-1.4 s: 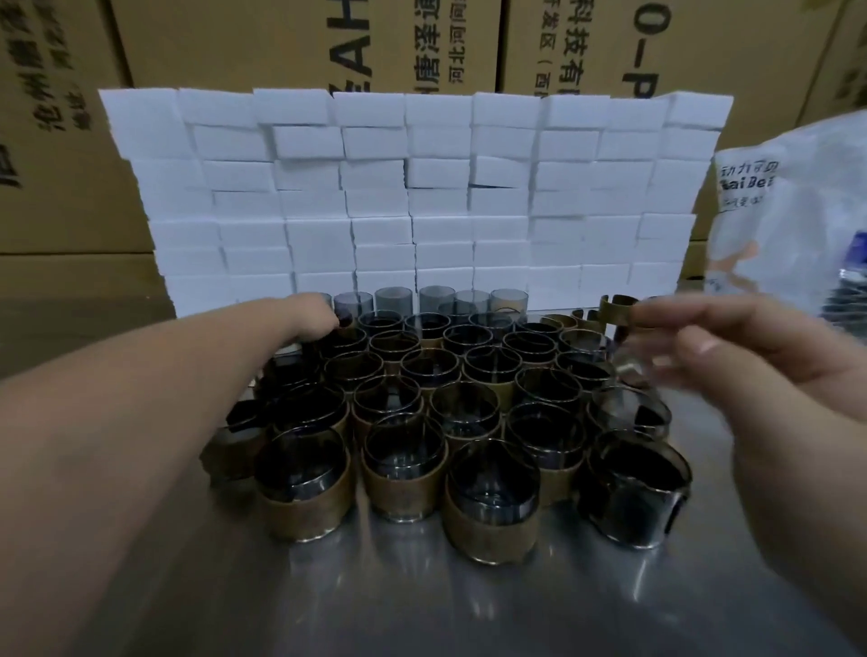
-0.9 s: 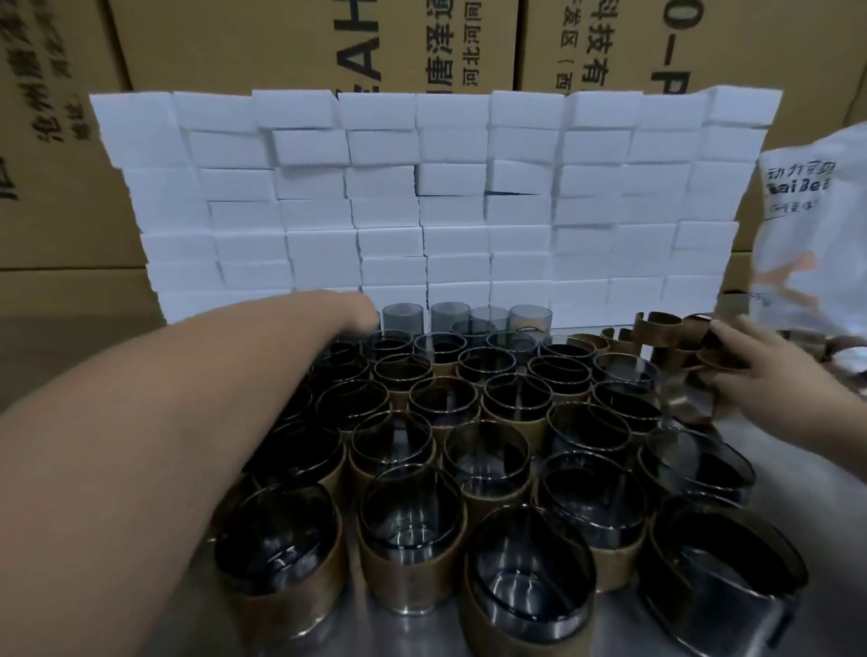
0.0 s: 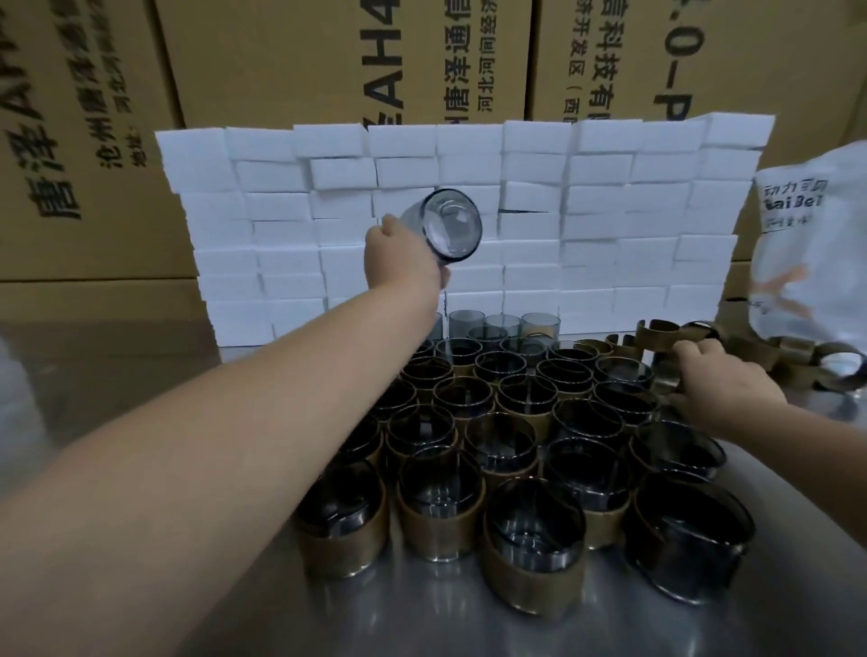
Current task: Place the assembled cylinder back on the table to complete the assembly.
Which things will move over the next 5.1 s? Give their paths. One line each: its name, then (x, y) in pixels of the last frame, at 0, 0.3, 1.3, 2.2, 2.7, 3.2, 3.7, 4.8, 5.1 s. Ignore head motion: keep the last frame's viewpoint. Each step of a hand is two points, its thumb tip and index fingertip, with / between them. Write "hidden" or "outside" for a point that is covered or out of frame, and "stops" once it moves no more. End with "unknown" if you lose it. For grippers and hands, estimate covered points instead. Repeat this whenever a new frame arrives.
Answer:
smoky gray glass cup: (442, 226) (515, 337) (534, 453) (592, 438) (598, 446) (602, 445) (606, 461) (598, 469) (601, 473)
brown sleeve band: (668, 374) (734, 317) (686, 511) (653, 524) (600, 501) (617, 477) (629, 492) (606, 476) (611, 479)
left hand: (383, 218)/(411, 230) (441, 309)/(496, 337) (459, 413)/(476, 413) (680, 586)/(551, 378) (534, 488)/(550, 384) (573, 474)/(536, 370) (590, 472)/(580, 412) (541, 449)/(541, 401) (526, 420)/(607, 426)
right hand: (667, 390)/(678, 345) (705, 341)/(745, 292) (666, 484)/(721, 489) (663, 507)/(642, 461) (619, 605)/(648, 413) (654, 564)/(649, 403) (672, 544)/(649, 415) (665, 510)/(633, 420) (663, 535)/(685, 405)

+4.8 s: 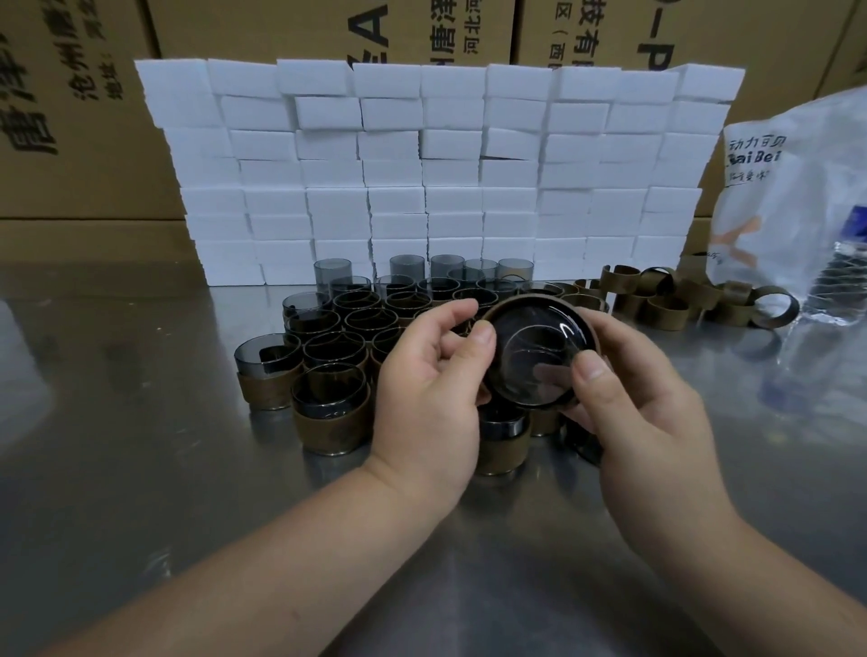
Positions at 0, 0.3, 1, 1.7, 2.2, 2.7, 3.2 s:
smoky gray glass cup: (536, 351) (538, 353) (534, 391) (533, 402) (532, 401) (621, 295) (664, 367)
brown sleeve band: (538, 347) (541, 348) (535, 395) (531, 394) (530, 394) (611, 307) (664, 384)
left hand: (490, 328)/(495, 298) (477, 299)/(546, 318) (497, 361)/(519, 367) (503, 347)/(510, 384) (490, 346)/(510, 382) (498, 367)/(488, 302) (523, 420)/(524, 400)
right hand: (576, 365)/(562, 309) (572, 383)/(600, 295) (570, 400)/(541, 324) (584, 407)/(543, 345) (548, 406)/(541, 358) (606, 319)/(651, 283) (662, 355)/(660, 345)

